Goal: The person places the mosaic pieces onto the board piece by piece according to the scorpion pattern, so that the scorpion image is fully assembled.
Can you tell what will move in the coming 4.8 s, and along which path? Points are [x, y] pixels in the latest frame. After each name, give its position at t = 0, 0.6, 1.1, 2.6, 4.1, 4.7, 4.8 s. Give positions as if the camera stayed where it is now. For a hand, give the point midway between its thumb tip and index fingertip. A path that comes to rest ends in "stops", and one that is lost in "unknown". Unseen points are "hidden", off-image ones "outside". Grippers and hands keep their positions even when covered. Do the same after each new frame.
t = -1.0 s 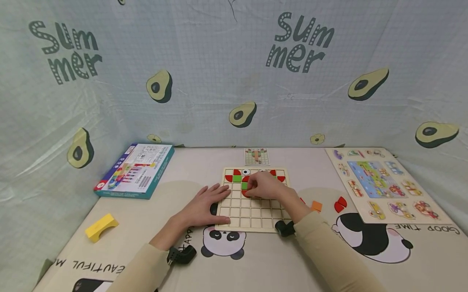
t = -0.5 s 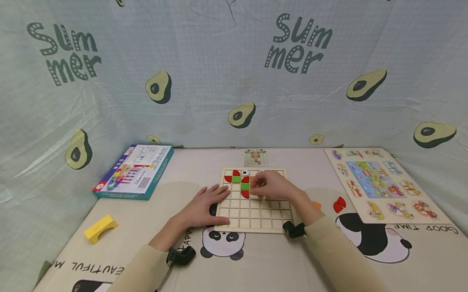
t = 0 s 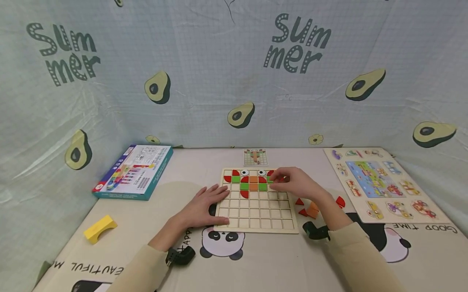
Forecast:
orange square mosaic piece: [315, 206] [315, 206] [315, 206] [315, 206] [276, 190] [258, 191] [256, 191]
right hand: [267, 185] [291, 186] [303, 196] [310, 206] [273, 188] [255, 188] [254, 189]

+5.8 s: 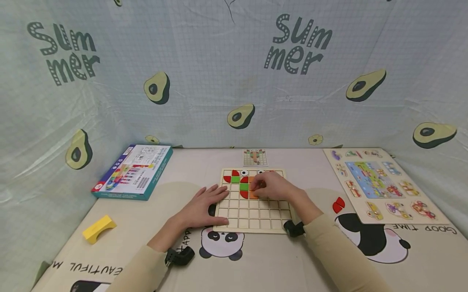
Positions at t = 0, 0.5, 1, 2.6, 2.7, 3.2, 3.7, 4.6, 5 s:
right hand: [250, 192] [256, 188] [269, 185] [302, 208] [302, 208] [321, 200] [336, 201] [334, 202] [331, 197]

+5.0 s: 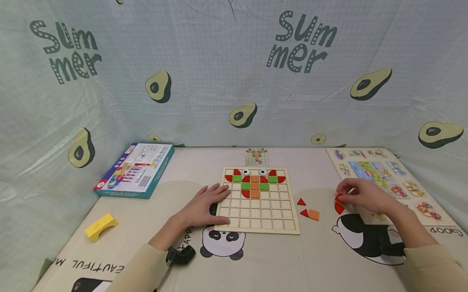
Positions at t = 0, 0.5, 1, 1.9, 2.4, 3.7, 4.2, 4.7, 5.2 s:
red quarter-circle mosaic piece: [339, 199] [314, 193] [288, 190] [266, 194] stops
right hand: [334, 197] [309, 192] [284, 189] [264, 193] [263, 193] [281, 190] [297, 199] [307, 211] [308, 214]

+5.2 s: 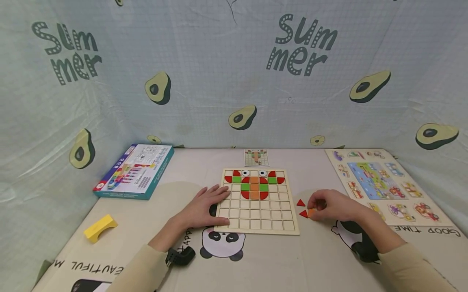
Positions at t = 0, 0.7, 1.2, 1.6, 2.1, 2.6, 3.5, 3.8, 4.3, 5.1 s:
orange square mosaic piece: [312, 213] [313, 210] [311, 207] [293, 199] [264, 198] [254, 203] stops
right hand: [307, 214] [306, 211] [306, 203] [288, 196] [260, 195] [249, 199] [250, 200] [254, 194] [276, 186] [315, 199]

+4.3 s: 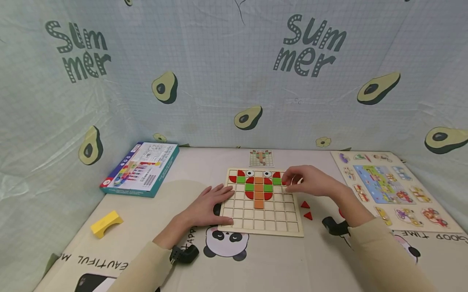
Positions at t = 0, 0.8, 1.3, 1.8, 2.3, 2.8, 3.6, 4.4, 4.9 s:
red quarter-circle mosaic piece: [341, 213] [341, 213] [341, 213] [342, 210] [338, 210] [324, 205] [275, 205] [261, 211] [260, 213]
right hand: [282, 187] [320, 200] [334, 207] [336, 212] [332, 212] [319, 207] [271, 207] [258, 211] [260, 213]

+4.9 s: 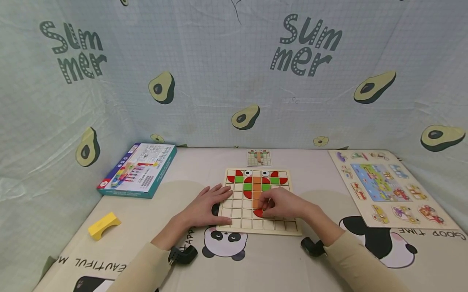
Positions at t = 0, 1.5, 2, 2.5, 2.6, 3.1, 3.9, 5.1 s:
red triangle mosaic piece: [303, 204] [303, 204] [303, 204] [303, 204] [303, 203] [302, 204] [279, 208] [267, 215]
right hand: [258, 213] [286, 195] [298, 201] [299, 204] [300, 203] [299, 202] [276, 206] [265, 211]

